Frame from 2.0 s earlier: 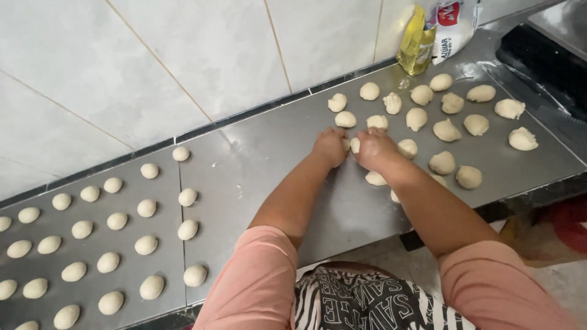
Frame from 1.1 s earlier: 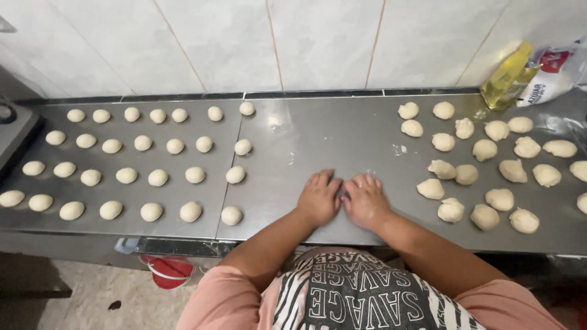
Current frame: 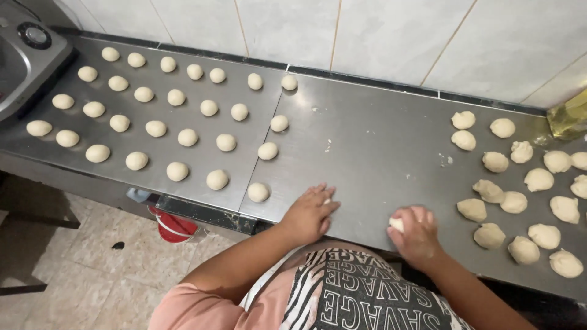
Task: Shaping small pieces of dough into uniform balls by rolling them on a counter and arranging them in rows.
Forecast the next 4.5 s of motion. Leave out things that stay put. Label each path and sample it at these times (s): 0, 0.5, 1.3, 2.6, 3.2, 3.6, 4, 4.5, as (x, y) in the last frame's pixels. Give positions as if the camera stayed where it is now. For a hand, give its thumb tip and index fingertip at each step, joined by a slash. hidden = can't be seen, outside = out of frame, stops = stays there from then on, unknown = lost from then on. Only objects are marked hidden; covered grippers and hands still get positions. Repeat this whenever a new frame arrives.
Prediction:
small dough ball: (323, 204) (312, 184) (322, 212) (316, 203) (310, 206) (318, 177) (314, 219) (304, 197)
small dough ball: (399, 225) (403, 202) (390, 223) (393, 217) (401, 221) (391, 182) (395, 232) (410, 206)
left hand: (330, 220)/(339, 205) (323, 184)/(326, 174) (329, 227)/(338, 212) (325, 225)/(330, 209) (316, 221)/(323, 209) (347, 179)/(333, 150) (337, 233)/(338, 212) (307, 207)/(316, 192)
right hand: (389, 231)/(397, 218) (399, 201)/(403, 196) (380, 233)/(385, 216) (384, 229)/(388, 213) (399, 233)/(397, 214) (374, 182)/(386, 158) (370, 237)/(375, 208) (402, 219)/(402, 197)

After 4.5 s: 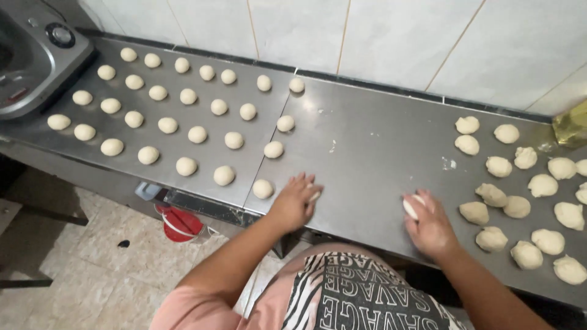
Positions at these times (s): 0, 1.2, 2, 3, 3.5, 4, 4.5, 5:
small dough ball: (310, 193) (325, 181) (327, 196) (311, 201) (303, 206) stops
small dough ball: (414, 206) (405, 183) (406, 190) (367, 189) (309, 160) stops
small dough ball: (467, 145) (467, 145) (467, 145) (467, 145) (467, 145) (464, 145) (398, 174) (398, 174)
left hand: (312, 203)/(321, 189) (343, 184)/(339, 166) (337, 200)/(339, 188) (316, 208)/(316, 196) (314, 210)/(314, 197) (319, 205)/(314, 192) (318, 208)/(312, 197) (325, 205)/(314, 191)
right hand: (406, 219)/(406, 197) (398, 176)/(406, 159) (398, 192)/(402, 177) (362, 196)/(362, 182) (306, 168)/(307, 153) (451, 138)/(478, 144) (405, 156)/(416, 144) (462, 128)/(468, 122)

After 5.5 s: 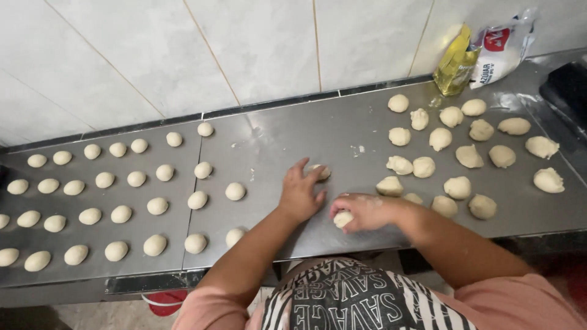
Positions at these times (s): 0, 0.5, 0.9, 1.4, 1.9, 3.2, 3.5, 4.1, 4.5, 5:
small dough ball: (320, 172) (298, 233) (292, 183) (295, 225) (300, 225) (304, 204) (295, 198) (298, 225) (301, 198) (291, 185)
small dough ball: (343, 218) (345, 229) (332, 186) (350, 214) (350, 226) (327, 201) (338, 204) (358, 209) (317, 198) (315, 175)
left hand: (323, 192)/(323, 166) (309, 237)/(303, 228) (304, 190)/(298, 183) (299, 236)/(293, 220) (304, 241)/(302, 225) (300, 229)/(299, 213) (284, 226)/(275, 209) (282, 253)/(278, 232) (300, 217)/(292, 203) (295, 193)/(282, 177)
right hand: (344, 231)/(335, 215) (332, 244)/(339, 226) (322, 190)/(329, 178) (346, 223)/(354, 208) (352, 238)/(343, 221) (309, 183)/(312, 180) (313, 172)/(319, 165) (351, 221)/(357, 203) (312, 206)/(305, 193) (302, 177)/(304, 167)

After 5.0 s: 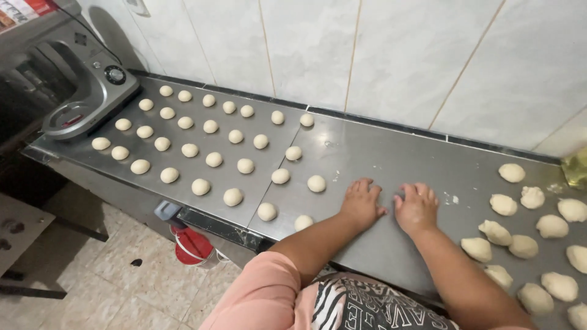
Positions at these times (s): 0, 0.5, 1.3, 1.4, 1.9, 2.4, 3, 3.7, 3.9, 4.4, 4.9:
small dough ball: (369, 202) (363, 222) (364, 195) (371, 198) (361, 212) (345, 241) (345, 231) (352, 227) (363, 218) (361, 231) (330, 150)
small dough ball: (411, 202) (416, 227) (411, 203) (406, 200) (411, 221) (418, 250) (408, 240) (409, 237) (405, 211) (400, 226) (402, 227)
left hand: (387, 209)/(379, 191) (373, 232)/(367, 216) (382, 203)/(373, 188) (389, 205)/(384, 192) (371, 223)/(361, 206) (346, 251)/(348, 232) (337, 248)/(354, 232) (350, 248)/(362, 233) (373, 228)/(371, 209) (358, 240)/(368, 231) (332, 153)/(334, 150)
right hand: (397, 198)/(403, 190) (408, 231)/(414, 220) (400, 204)/(409, 191) (394, 201)/(398, 193) (403, 225)/(413, 209) (413, 261)/(415, 236) (417, 256)/(403, 231) (410, 253)/(409, 228) (399, 210)/(408, 196) (399, 238)/(393, 219) (428, 235)/(389, 224)

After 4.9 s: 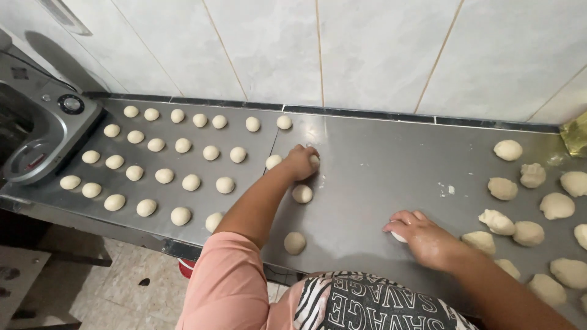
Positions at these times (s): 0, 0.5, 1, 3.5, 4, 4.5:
small dough ball: (401, 234) (349, 130) (318, 119) stops
small dough ball: (479, 242) hidden hidden hidden (377, 237) (367, 200)
small dough ball: (497, 222) (497, 222) (497, 222) hidden hidden (413, 209)
left hand: (315, 162)/(318, 157) (316, 172)/(316, 151) (318, 164)/(314, 152) (382, 253)/(385, 223) (376, 248)/(386, 237) (381, 213)/(376, 197)
right hand: (429, 242)/(386, 233) (342, 141)/(344, 124) (319, 135)/(331, 112) unknown

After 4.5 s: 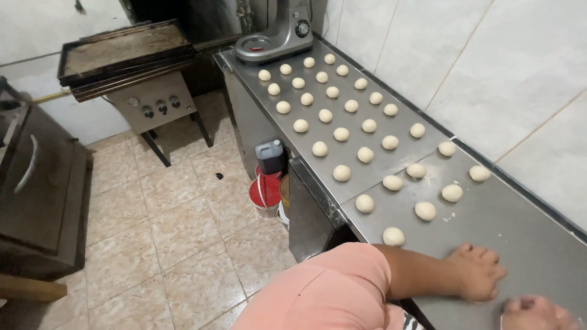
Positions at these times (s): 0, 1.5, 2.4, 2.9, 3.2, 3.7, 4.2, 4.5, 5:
small dough ball: (482, 272) (492, 274) (454, 299) (472, 298) (468, 293) (451, 301) (469, 300) (471, 291) (460, 296)
small dough ball: (514, 321) (510, 297) outside outside outside outside outside outside outside
left hand: (499, 292)/(499, 277) (508, 291)/(508, 280) (447, 307)/(471, 303) (472, 314)/(496, 311) (475, 311)/(471, 284) (439, 312)/(463, 301) (472, 320)/(497, 306) (471, 303)/(476, 280) (448, 304)/(468, 290)
right hand: (519, 303)/(523, 303) (507, 296)/(518, 298) outside outside outside outside outside/(506, 317) outside outside

